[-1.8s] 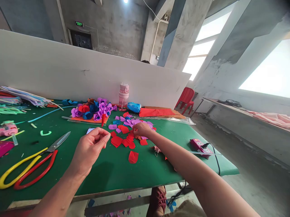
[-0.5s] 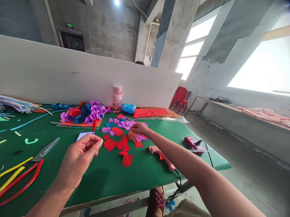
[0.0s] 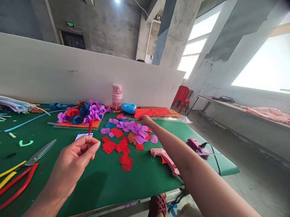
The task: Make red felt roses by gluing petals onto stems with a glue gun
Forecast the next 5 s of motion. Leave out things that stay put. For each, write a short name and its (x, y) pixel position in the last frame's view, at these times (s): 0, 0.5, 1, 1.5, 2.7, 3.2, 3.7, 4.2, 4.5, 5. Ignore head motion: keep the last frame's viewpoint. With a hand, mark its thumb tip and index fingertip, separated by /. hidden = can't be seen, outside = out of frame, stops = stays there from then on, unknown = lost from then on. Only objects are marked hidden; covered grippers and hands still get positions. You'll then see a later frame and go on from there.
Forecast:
red felt rosebud on a stem: (91, 126) (89, 127) (93, 125) (104, 131) (118, 150) (121, 141) (114, 140) (115, 140) (112, 138) (115, 142)
red felt petal: hidden hidden (142, 118) (127, 162) (127, 154) (137, 140) (123, 152) stops
left hand: (100, 144)/(97, 148) (97, 145)/(96, 149) (101, 144)/(100, 147) (110, 151)/(108, 153) (119, 161)/(118, 166) (127, 149)/(126, 155) (123, 155)/(119, 156) (124, 154)/(120, 157) (120, 153)/(117, 156) (123, 157)/(121, 158)
right hand: (138, 122)/(138, 121) (134, 120)/(135, 119) (144, 118)/(142, 116) (131, 155)/(128, 152) (132, 156)/(132, 156) (137, 144)/(138, 146) (125, 159)/(126, 159) (129, 156)/(129, 157) (133, 149)/(130, 154) (129, 153)/(129, 154)

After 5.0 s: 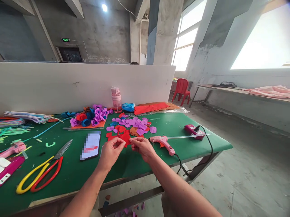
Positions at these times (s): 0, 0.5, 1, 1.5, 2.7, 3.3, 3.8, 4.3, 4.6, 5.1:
red felt rosebud on a stem: (118, 133) (120, 133) (120, 134) (119, 134) (120, 135) (119, 135) (115, 132) (124, 141) stops
red felt petal: (126, 139) (125, 139) (125, 139) (125, 139) (126, 140) (126, 142) (129, 143) (130, 160) (130, 159) (129, 158)
pink hot glue gun: (163, 143) (163, 143) (163, 143) (163, 143) (163, 143) (163, 143) (163, 143) (163, 142) (162, 136) (152, 131)
left hand: (126, 143)/(124, 145) (126, 144)/(125, 147) (126, 144)/(125, 147) (125, 144)/(125, 147) (126, 145)/(125, 147) (124, 144)/(124, 145) (125, 141)/(125, 142) (130, 155)/(128, 156) (128, 155)/(127, 156) (126, 154)/(126, 156)
right hand: (130, 139)/(130, 141) (126, 145)/(127, 142) (127, 145)/(127, 142) (126, 145)/(128, 142) (130, 147)/(128, 143) (131, 148)/(128, 143) (134, 146)/(132, 141) (169, 146)/(173, 148) (163, 141)/(168, 143) (153, 137)/(149, 139)

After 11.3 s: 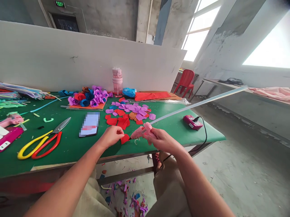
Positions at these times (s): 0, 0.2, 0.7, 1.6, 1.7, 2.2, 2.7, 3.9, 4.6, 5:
red felt rosebud on a stem: (121, 122) (120, 120) (107, 111) (117, 114) (118, 115) (125, 121) stops
red felt petal: (125, 139) (123, 136) (114, 132) (126, 122) (129, 124) (133, 123) stops
pink hot glue gun: (145, 131) (154, 126) (150, 121) (160, 130) stops
left hand: (124, 136)/(122, 138) (125, 132)/(121, 133) (119, 125)/(117, 127) (115, 124)/(117, 124) (118, 125)/(117, 127) (129, 131)/(125, 134) (131, 132)/(126, 136) stops
right hand: (145, 136)/(149, 141) (152, 128)/(152, 135) (141, 124)/(141, 125) (129, 121)/(128, 125) (131, 121)/(130, 123) (135, 121)/(135, 126) (135, 121)/(135, 126) (134, 120)/(133, 124) (134, 120)/(133, 125) (132, 122)/(131, 125)

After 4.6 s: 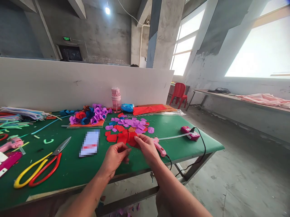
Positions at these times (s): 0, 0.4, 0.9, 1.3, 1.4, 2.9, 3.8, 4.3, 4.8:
red felt petal: (133, 139) (132, 139) (132, 136) (128, 138) (128, 138) (125, 137) stops
left hand: (133, 149)/(128, 153) (132, 147)/(128, 152) (130, 148)/(129, 146) (125, 144)/(126, 143) stops
right hand: (134, 136)/(133, 141) (132, 139)/(131, 142) (128, 142)/(127, 139) (127, 147)/(126, 138) (127, 147)/(126, 139) (127, 146)/(129, 148) (127, 146)/(129, 144) (128, 146)/(130, 146) (128, 146)/(129, 146)

